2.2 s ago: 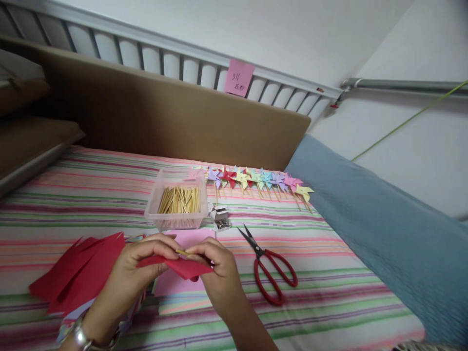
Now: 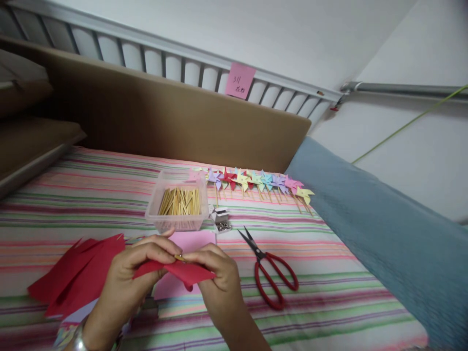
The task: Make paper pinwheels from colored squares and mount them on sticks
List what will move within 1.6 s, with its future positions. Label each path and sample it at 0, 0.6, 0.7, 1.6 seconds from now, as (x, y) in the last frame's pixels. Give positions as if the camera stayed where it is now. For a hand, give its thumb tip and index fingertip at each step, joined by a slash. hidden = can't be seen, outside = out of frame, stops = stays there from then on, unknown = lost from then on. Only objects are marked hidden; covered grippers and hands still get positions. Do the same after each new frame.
red paper pinwheel on a wooden stick: (181, 270) (180, 269) (180, 269) (143, 229)
left hand: (174, 261)/(174, 265) (176, 259)/(171, 264) (176, 260)/(171, 264) (147, 230)/(146, 223)
right hand: (192, 266)/(178, 257) (189, 262)/(178, 258) (189, 262)/(178, 259) (199, 255)/(192, 256)

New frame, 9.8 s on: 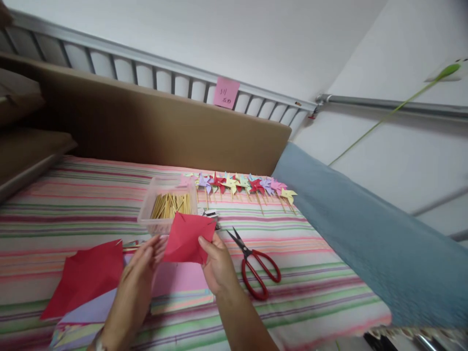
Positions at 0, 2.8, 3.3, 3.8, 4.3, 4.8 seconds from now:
red paper square with diagonal slits: (189, 238) (120, 225) (121, 230) (123, 231) (126, 233) (130, 234)
red-handled scissors: (251, 259) hidden (159, 301) (162, 300) (165, 297) (167, 296)
left hand: (151, 247)/(163, 236) (114, 234)/(114, 231) (122, 238)/(118, 238) unknown

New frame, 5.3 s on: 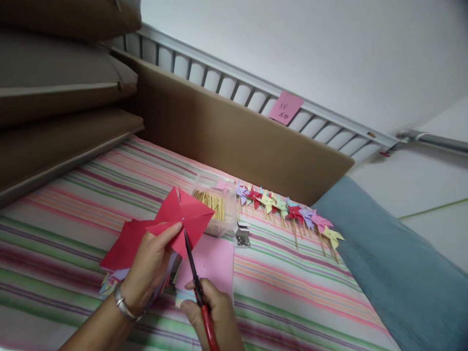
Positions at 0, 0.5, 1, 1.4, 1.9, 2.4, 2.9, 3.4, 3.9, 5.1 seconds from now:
red paper square with diagonal slits: (182, 220) (166, 209) (198, 255) (221, 254) (198, 233) (184, 221) (186, 222) (186, 223) (186, 223) (205, 274)
red-handled scissors: (200, 292) (199, 294) (244, 275) (253, 275) (236, 279) (203, 288) (202, 289) (202, 288) (202, 287) (245, 277)
left hand: (184, 223)/(182, 225) (169, 212)/(167, 215) (201, 254)/(199, 256) (217, 261)/(219, 256) (200, 238)/(199, 235) (184, 225)/(183, 222) (187, 227)/(184, 222) (187, 226)/(185, 221) (187, 227)/(185, 220) (203, 271)/(205, 261)
right hand: (182, 305)/(183, 292) (186, 301)/(187, 289) (234, 271)/(232, 252) (235, 269)/(243, 250) (216, 276)/(219, 258) (187, 297)/(186, 282) (186, 297)/(186, 284) (186, 296)/(186, 281) (186, 296)/(185, 283) (227, 277)/(233, 255)

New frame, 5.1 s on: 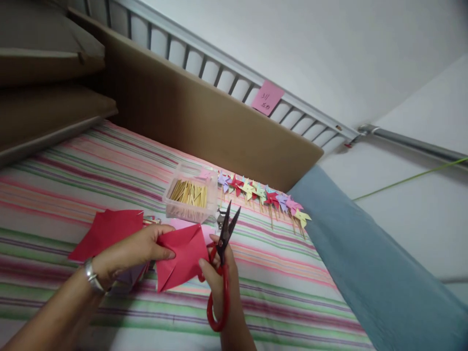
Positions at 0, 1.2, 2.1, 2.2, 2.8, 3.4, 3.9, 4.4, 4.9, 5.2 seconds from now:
red paper square with diagonal slits: (182, 256) (151, 218) (151, 220) (151, 220) (153, 220) (153, 221) (145, 217) (183, 267) (201, 244) (190, 235)
red-handled scissors: (221, 255) (183, 272) (181, 277) (181, 278) (180, 277) (180, 277) (193, 274) (220, 259) (232, 254) (222, 256)
left hand: (180, 254)/(182, 245) (156, 218)/(157, 219) (153, 221)/(157, 219) (152, 221)/(157, 219) (154, 222)/(158, 220) (155, 221)/(159, 219) (149, 216)/(150, 217) (188, 268)/(189, 266) (205, 244)/(205, 242) (195, 236)/(194, 234)
right hand: (204, 257)/(211, 237) (170, 282)/(168, 275) (165, 294)/(165, 284) (166, 295)/(165, 284) (165, 292)/(165, 284) (165, 290)/(165, 284) (189, 293)/(179, 275) (202, 266)/(205, 243) (218, 249)/(224, 235) (206, 252)/(211, 238)

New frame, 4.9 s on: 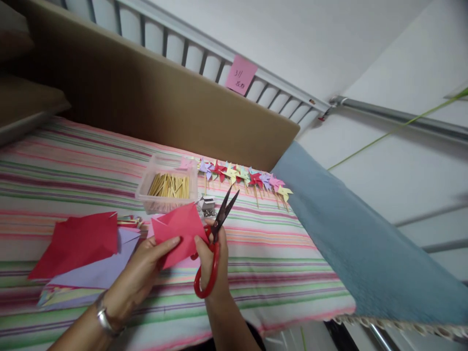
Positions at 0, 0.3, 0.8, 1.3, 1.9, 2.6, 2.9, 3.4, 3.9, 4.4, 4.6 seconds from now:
red paper square with diagonal slits: (180, 236) (167, 229) (141, 220) (122, 218) (123, 218) (124, 219) (123, 219) (122, 220) (119, 218) (116, 224) (120, 229)
red-handled scissors: (214, 239) (204, 243) (188, 259) (168, 270) (168, 271) (167, 269) (167, 269) (165, 270) (167, 272) (256, 253) (246, 250)
left hand: (182, 235)/(184, 232) (171, 229)/(171, 228) (145, 220)/(143, 221) (125, 218)/(126, 217) (127, 219)/(126, 220) (126, 219)/(129, 218) (126, 220)/(129, 218) (127, 219)/(127, 219) (124, 218)/(123, 218) (119, 223)/(120, 221) (118, 229)/(126, 226)
right hand: (198, 237)/(205, 222) (187, 242)/(192, 227) (169, 263)/(170, 247) (151, 284)/(153, 275) (148, 288)/(151, 279) (148, 287)/(151, 279) (148, 287)/(150, 281) (147, 288)/(149, 280) (152, 291)/(154, 279) (247, 256)/(250, 248) (243, 252)/(244, 245)

